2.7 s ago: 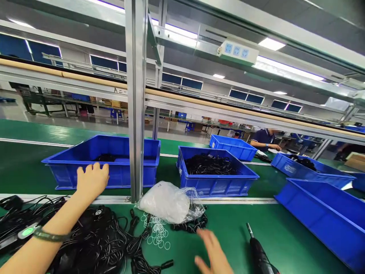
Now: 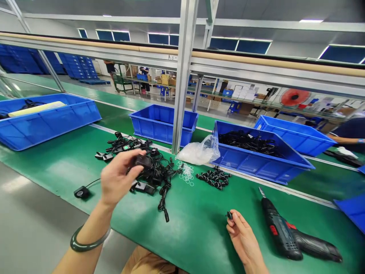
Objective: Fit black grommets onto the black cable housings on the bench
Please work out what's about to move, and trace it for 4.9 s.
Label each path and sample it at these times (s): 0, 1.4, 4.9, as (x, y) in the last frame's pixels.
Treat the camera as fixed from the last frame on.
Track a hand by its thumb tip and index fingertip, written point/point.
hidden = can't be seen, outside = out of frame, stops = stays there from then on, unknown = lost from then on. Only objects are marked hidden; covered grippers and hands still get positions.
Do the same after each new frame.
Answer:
black housing with cable: (143, 162) (202, 238) (227, 219)
small black grommet: (230, 215) (207, 244) hidden
left hand: (142, 165)/(139, 151) (204, 219)/(203, 240) (159, 217)/(161, 191)
right hand: (234, 213)/(231, 212) (214, 252)/(209, 250) (229, 196)/(225, 195)

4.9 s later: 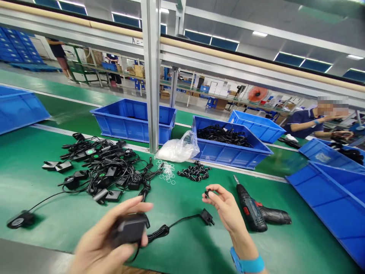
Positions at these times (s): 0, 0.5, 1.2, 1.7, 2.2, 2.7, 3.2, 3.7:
black housing with cable: (130, 229) (179, 234) (178, 237) (182, 239) (204, 200) (213, 202) (207, 210) (206, 210)
small black grommet: (208, 194) (191, 231) (189, 236) (192, 236) hidden hidden hidden hidden
left hand: (129, 236)/(134, 201) (190, 234)/(182, 228) (190, 235)/(183, 230) (187, 234)/(185, 231) (169, 222)/(178, 207) (168, 213)/(177, 198) (161, 222)/(168, 210) (132, 211)/(139, 200)
right hand: (208, 191)/(205, 190) (197, 233)/(193, 231) (192, 236)/(191, 237) (195, 236)/(196, 244) (204, 207)/(205, 197) (211, 202)/(212, 200) (203, 211)/(201, 199) (210, 178)/(209, 178)

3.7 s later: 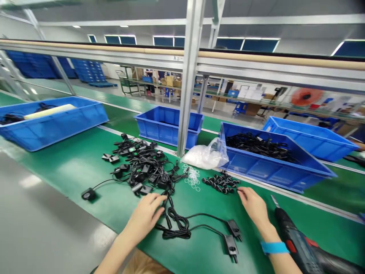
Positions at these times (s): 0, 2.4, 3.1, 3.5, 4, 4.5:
black housing with cable: hidden (132, 183) (208, 248) (209, 250) (209, 250) (242, 204)
small black grommet: hidden (253, 255) (224, 254) hidden hidden hidden
left hand: (161, 207)/(167, 199) (165, 198)/(160, 177) (211, 264)/(215, 242) (211, 263)/(217, 245) (211, 262)/(216, 244) (189, 272)/(202, 235)
right hand: (240, 192)/(238, 191) (261, 256)/(254, 249) (232, 262)/(226, 257) (226, 252)/(229, 268) (224, 255)/(225, 262) (242, 211)/(242, 203)

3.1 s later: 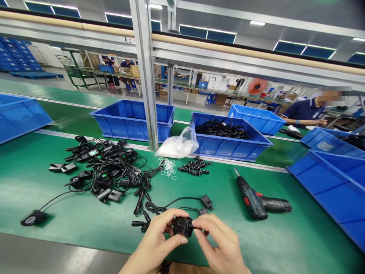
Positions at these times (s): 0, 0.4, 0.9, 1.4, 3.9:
black housing with cable: (182, 226) (182, 228) (183, 227) (209, 181) hidden
left hand: (185, 238)/(188, 219) (186, 237)/(189, 221) (186, 237)/(189, 220) (167, 254)/(178, 217) (98, 166)/(104, 162)
right hand: (200, 229)/(194, 227) (195, 223)/(199, 235) (194, 226)/(196, 232) (209, 187)/(209, 180) (211, 208)/(207, 205)

